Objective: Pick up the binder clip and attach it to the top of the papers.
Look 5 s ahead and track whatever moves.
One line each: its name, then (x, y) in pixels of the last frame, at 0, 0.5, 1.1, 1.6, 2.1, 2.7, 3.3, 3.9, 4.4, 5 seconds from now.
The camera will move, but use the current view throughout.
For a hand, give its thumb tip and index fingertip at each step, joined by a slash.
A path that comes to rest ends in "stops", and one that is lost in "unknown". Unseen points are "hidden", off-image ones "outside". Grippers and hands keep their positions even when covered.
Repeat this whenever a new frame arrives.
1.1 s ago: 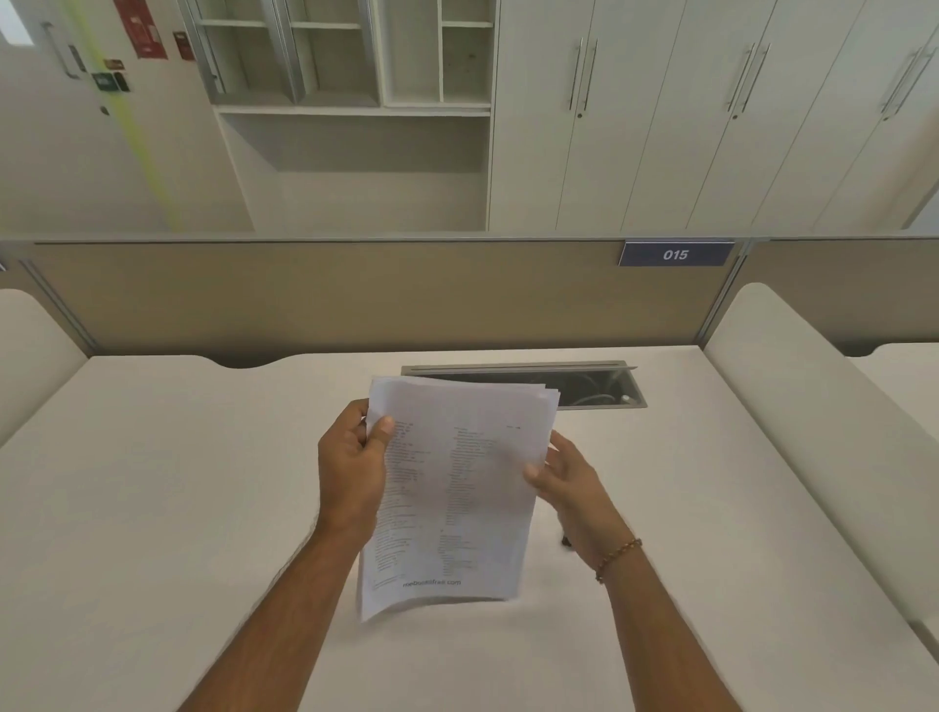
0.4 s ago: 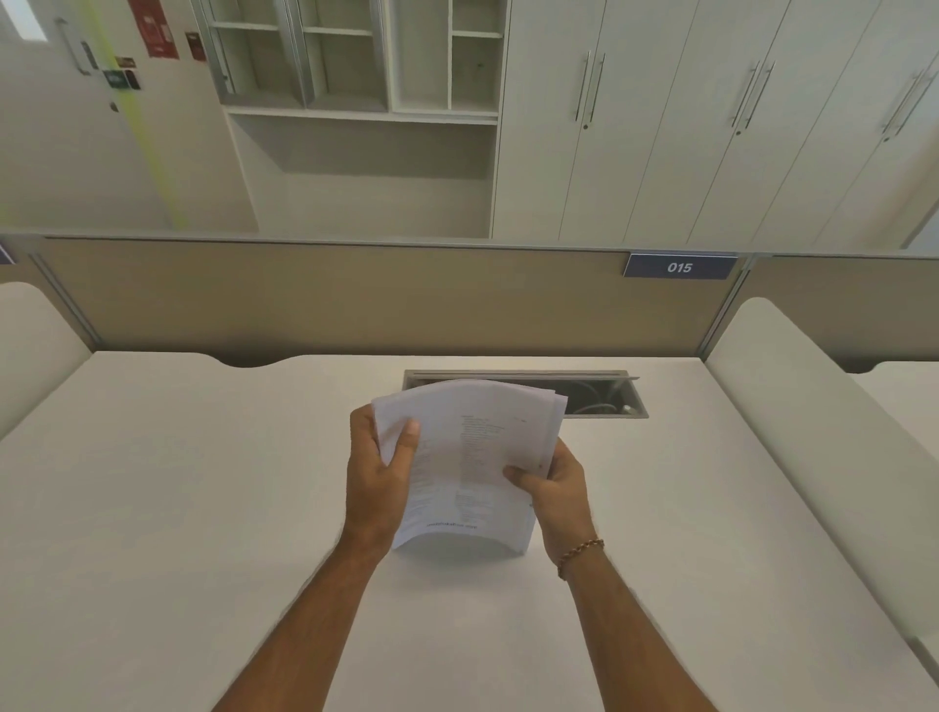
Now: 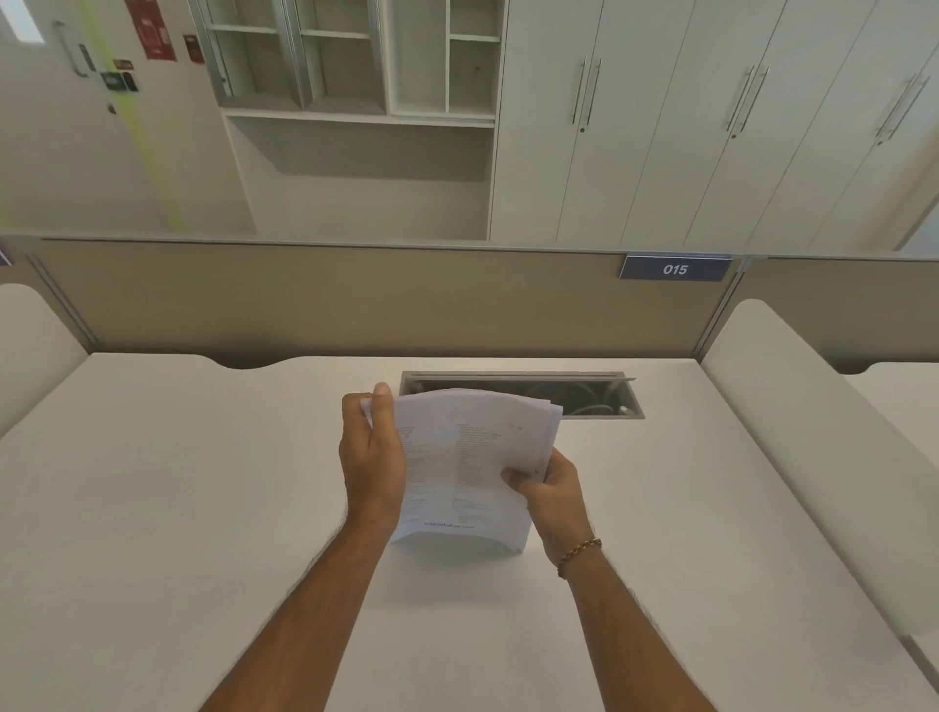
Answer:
stack of printed papers: (462, 467) (458, 507) (438, 543) (435, 547) (440, 548) (440, 542) (450, 537) (469, 538) (465, 534) (438, 513)
black binder clip: (569, 545) (569, 545) (569, 545) (565, 525) (525, 472) (410, 505) (446, 450) (457, 429) (452, 434) (384, 409)
left hand: (376, 388)/(387, 412) (394, 427)/(400, 435) (383, 467)/(391, 488) (380, 469)/(391, 483) (387, 471)/(398, 486) (383, 468)/(395, 479) (391, 464)/(405, 480) (422, 463)/(437, 467) (421, 459)/(438, 458) (364, 449)/(386, 450)
right hand: (504, 473)/(505, 448) (506, 488)/(505, 465) (580, 510)/(603, 534) (567, 530)/(571, 540) (528, 471)/(528, 472) (414, 506)/(409, 503) (462, 450)/(459, 421) (473, 407)/(458, 395) (470, 428)/(452, 390) (520, 451)/(528, 430)

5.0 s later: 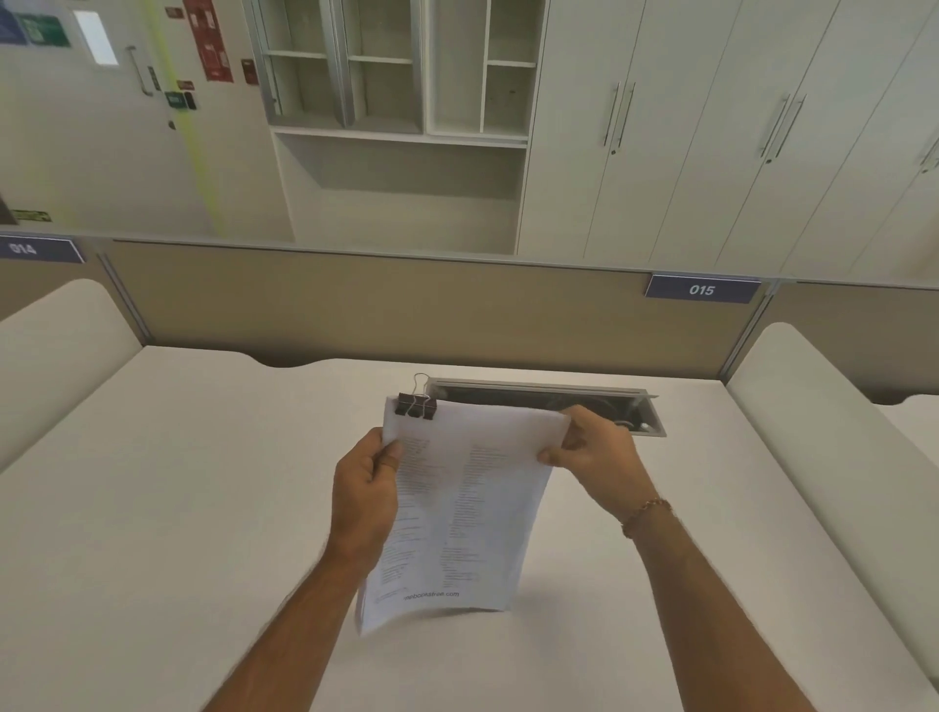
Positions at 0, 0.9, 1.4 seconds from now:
stack of printed papers: (459, 508) (366, 408) (357, 394)
black binder clip: (417, 404) (319, 305) (330, 325)
left hand: (394, 442)/(413, 445) (305, 416)/(305, 400) (289, 442)/(303, 424)
right hand: (540, 454)/(549, 435) (413, 466)/(407, 447) (404, 422)/(404, 412)

